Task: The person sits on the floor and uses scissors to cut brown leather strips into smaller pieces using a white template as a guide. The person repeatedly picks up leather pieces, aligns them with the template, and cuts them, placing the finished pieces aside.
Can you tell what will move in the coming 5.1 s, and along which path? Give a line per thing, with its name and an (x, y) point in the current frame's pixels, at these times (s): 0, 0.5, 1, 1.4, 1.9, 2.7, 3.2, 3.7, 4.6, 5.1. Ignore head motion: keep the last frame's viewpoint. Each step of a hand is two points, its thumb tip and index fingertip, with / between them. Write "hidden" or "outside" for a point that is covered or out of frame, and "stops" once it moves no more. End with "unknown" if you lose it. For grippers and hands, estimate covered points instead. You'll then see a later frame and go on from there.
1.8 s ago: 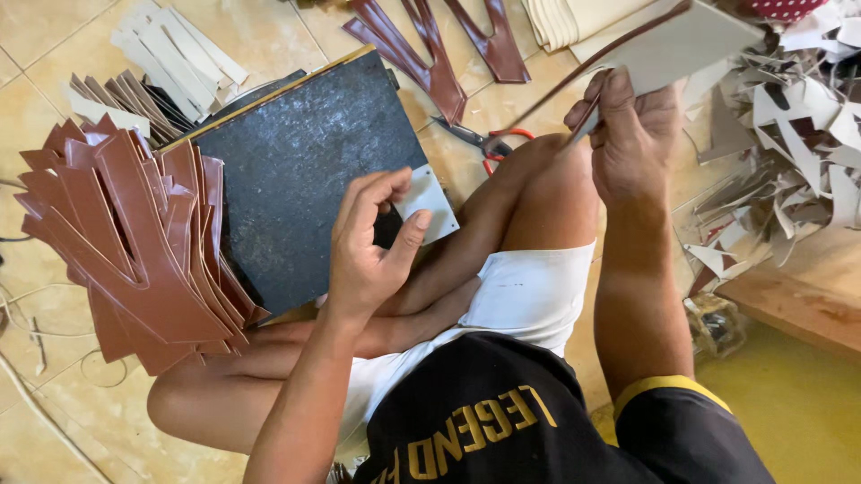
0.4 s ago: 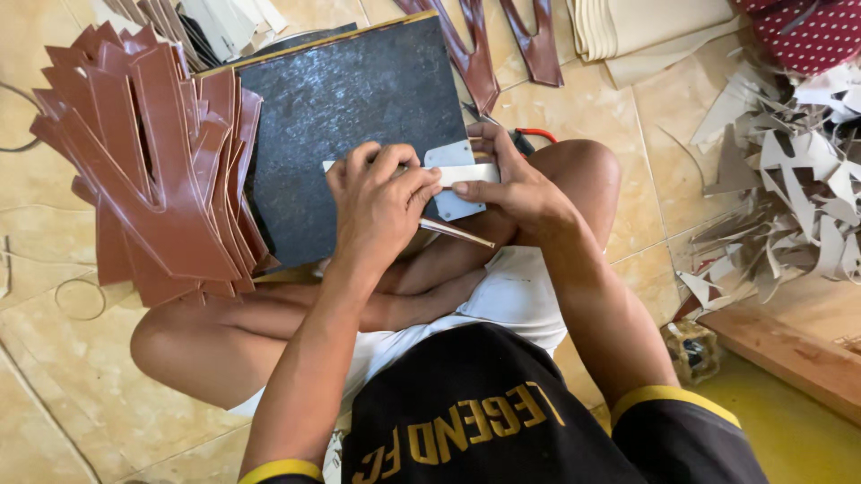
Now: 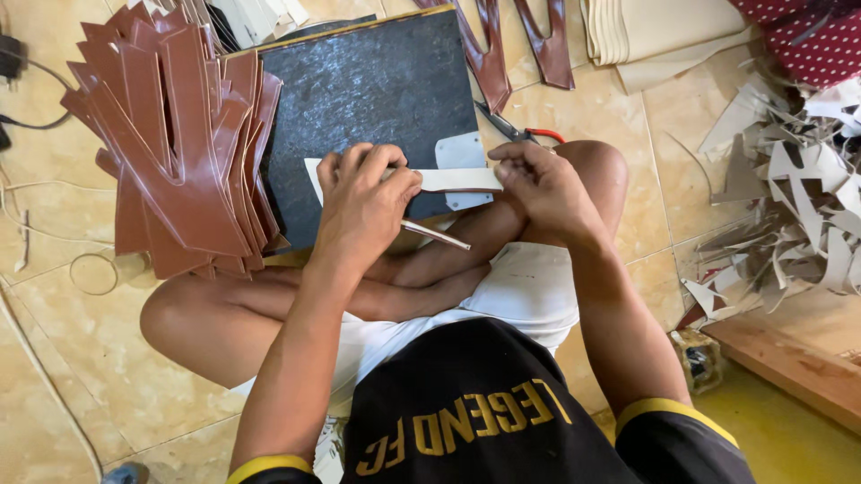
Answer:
brown V-shaped leather piece with white backing: (383, 181) (344, 204) (343, 209) (367, 230) (462, 206) (481, 209) (488, 192) (510, 170) (534, 178) (544, 74)
left hand: (415, 187)/(417, 186) (456, 200)/(456, 173) (452, 200)/(455, 192) (477, 187)/(470, 178) (476, 193)/(468, 185) (481, 191)/(466, 187) (488, 188)/(473, 190) (476, 208)/(476, 184) (522, 209)/(547, 143) (270, 189)/(229, 152)
right hand: (495, 173)/(490, 157) (481, 181)/(473, 169) (502, 194)/(478, 175) (489, 153)/(488, 165) (489, 147)/(488, 161) (475, 142)/(485, 151) (489, 155)/(501, 146) (582, 93)/(584, 104) (536, 210)/(534, 184) (547, 108)/(577, 84)

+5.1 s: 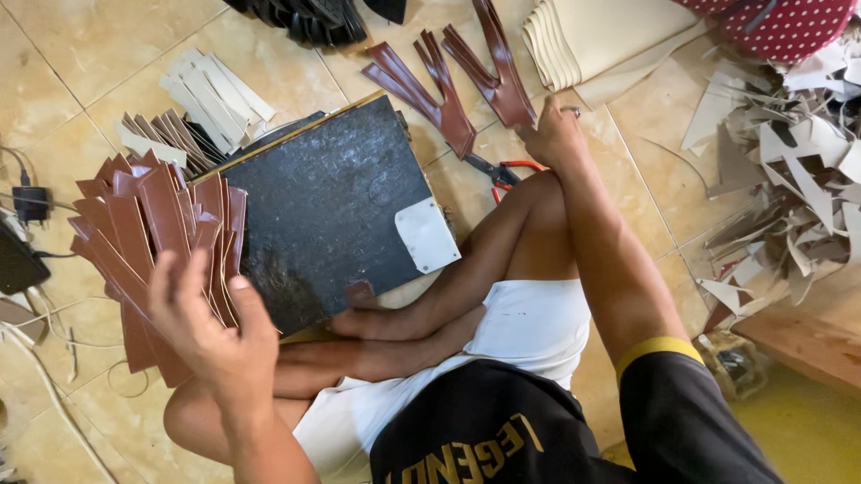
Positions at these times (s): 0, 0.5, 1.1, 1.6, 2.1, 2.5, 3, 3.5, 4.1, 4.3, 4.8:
brown V-shaped leather piece with white backing: (509, 94) (508, 64) (493, 91) stops
brown V-shaped leather piece with white backing: (159, 249) (165, 266) (178, 310) (296, 337) (309, 377) (353, 288) (390, 248) (387, 260) (402, 255) (418, 249) (429, 244)
brown V-shaped leather piece with white backing: hidden hidden (148, 296) (321, 332) (330, 339) (173, 300) (172, 290) stops
left hand: (244, 276)/(202, 254) (233, 275)/(176, 272) (155, 305)/(137, 298) (289, 315)/(271, 304) (260, 367)/(239, 372) (104, 337)/(53, 338) (363, 253)/(353, 233) (425, 240)/(420, 216) (425, 235)/(429, 220) (433, 230)/(430, 221) (438, 232)/(428, 228)
right hand: (520, 124)/(546, 95) (494, 106)/(533, 67) (522, 112)/(534, 101) (368, 318)/(354, 261) (380, 294)/(365, 258) (384, 254)/(371, 217) (455, 218)/(444, 185) (450, 217)/(431, 204) (462, 199)/(458, 185) (449, 188)/(456, 197) (457, 177)/(463, 192)

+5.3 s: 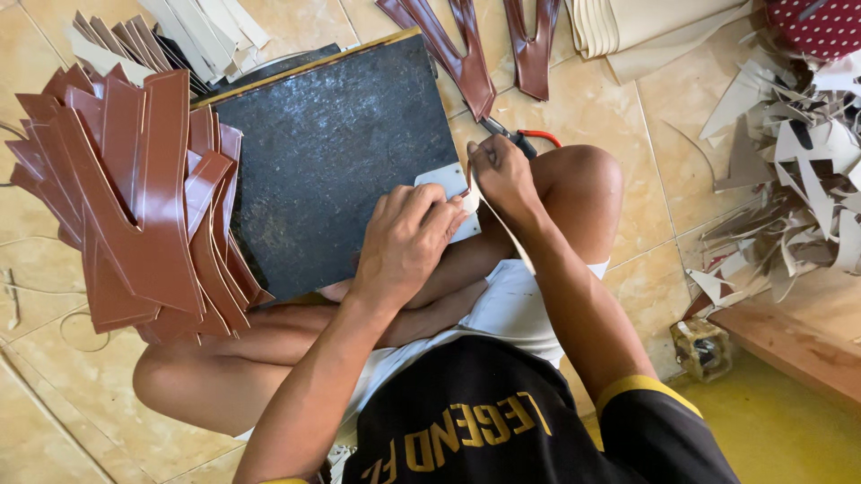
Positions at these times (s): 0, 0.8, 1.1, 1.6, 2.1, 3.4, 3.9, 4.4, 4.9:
brown V-shaped leather piece with white backing: (470, 202) (468, 202) (496, 177) (520, 171) (358, 198) (352, 238) (384, 208) (431, 180) (446, 181)
left hand: (466, 218)/(457, 208) (473, 220)/(461, 220) (465, 234)/(471, 214) (487, 232)/(476, 185) (378, 224)/(369, 201) (462, 215)/(457, 210) (464, 222)/(454, 214) (467, 220)/(454, 221) (476, 227)/(477, 214)
right hand: (472, 145)/(483, 156) (479, 150)/(486, 139) (535, 104)/(549, 102) (521, 245)/(534, 231) (470, 211)/(468, 190) (480, 167)/(480, 179) (482, 160)/(481, 179) (474, 155)/(477, 169) (469, 148)/(475, 162)

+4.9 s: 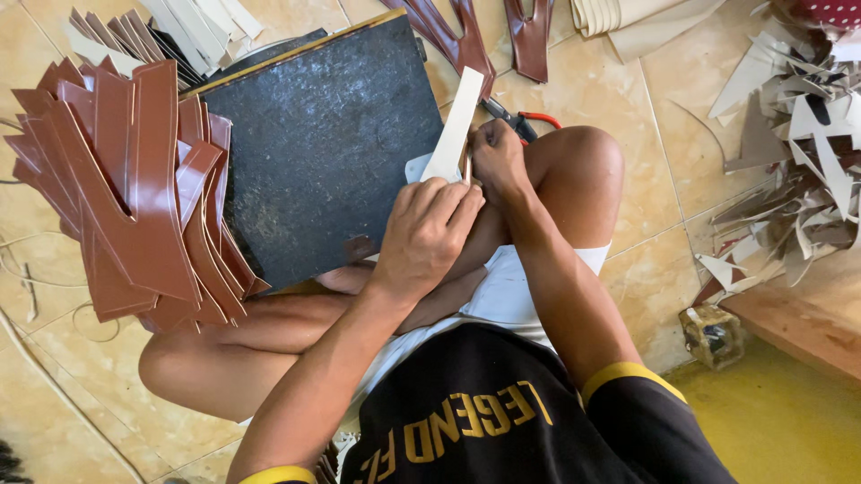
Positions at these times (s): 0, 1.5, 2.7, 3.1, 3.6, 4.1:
brown V-shaped leather piece with white backing: (447, 161) (470, 204) (482, 162) (486, 149) (483, 134) (485, 125)
left hand: (474, 204)/(475, 190) (441, 204)/(438, 174) (444, 215)/(451, 206) (464, 200)/(457, 201) (458, 207)/(463, 197) (468, 208)/(479, 180)
right hand: (472, 129)/(478, 143) (478, 171)/(486, 135) (495, 197)/(512, 196) (475, 163)/(467, 158) (483, 142)/(477, 155) (477, 137)/(464, 137)

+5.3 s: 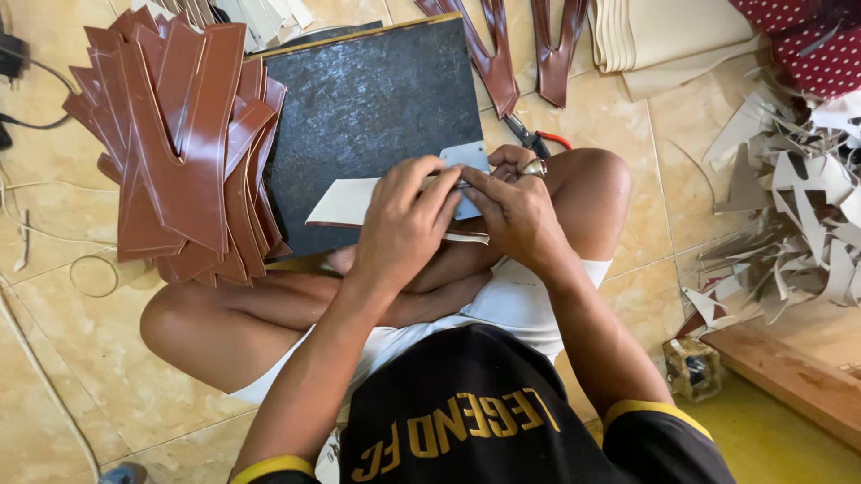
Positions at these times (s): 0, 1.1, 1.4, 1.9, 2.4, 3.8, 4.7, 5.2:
brown V-shaped leather piece with white backing: (363, 202) (362, 225) (376, 237) (474, 214) (479, 215) (590, 246) (504, 80) (503, 72)
brown V-shaped leather piece with white backing: (186, 181) (186, 181) (186, 181) (186, 181) (186, 181) (186, 181) (186, 181) (205, 147)
left hand: (456, 197)/(456, 170) (463, 189)/(468, 186) (477, 185)/(478, 177) (482, 184)/(470, 185) (484, 195)/(474, 190) (519, 240)/(541, 204) (270, 158)/(202, 112) (268, 183)/(138, 127)
right hand: (470, 195)/(464, 169) (505, 170)/(502, 163) (492, 155)/(491, 168) (491, 148)/(489, 165) (487, 143)/(494, 159) (663, 114)/(632, 126) (501, 98)/(546, 59) (485, 98)/(532, 60)

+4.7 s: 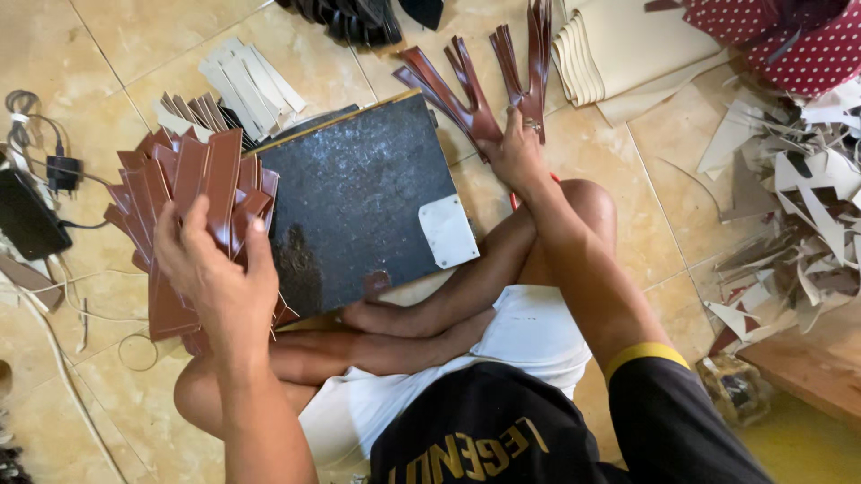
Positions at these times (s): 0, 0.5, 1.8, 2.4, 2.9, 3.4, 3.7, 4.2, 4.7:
brown V-shaped leather piece with white backing: (202, 195) (213, 225) (249, 289) (180, 275) stops
brown V-shaped leather piece with white backing: (170, 307) (170, 307) (420, 232) (420, 235) (432, 239) (437, 246) (452, 244) (462, 247) (473, 223)
left hand: (263, 228)/(203, 199) (268, 248)/(156, 217) (135, 282)/(158, 236) (330, 268)/(308, 250) (450, 236)/(443, 215) (441, 235)/(443, 227) (455, 223)/(452, 221) (460, 225)/(452, 217) (462, 225)/(454, 223)
right hand: (482, 140)/(517, 100) (466, 142)/(505, 103) (397, 266)/(397, 224) (437, 270)/(424, 210) (469, 217)/(462, 200) (489, 238)/(461, 215) (468, 191)/(470, 201) (478, 180)/(479, 197) (474, 184)/(484, 194)

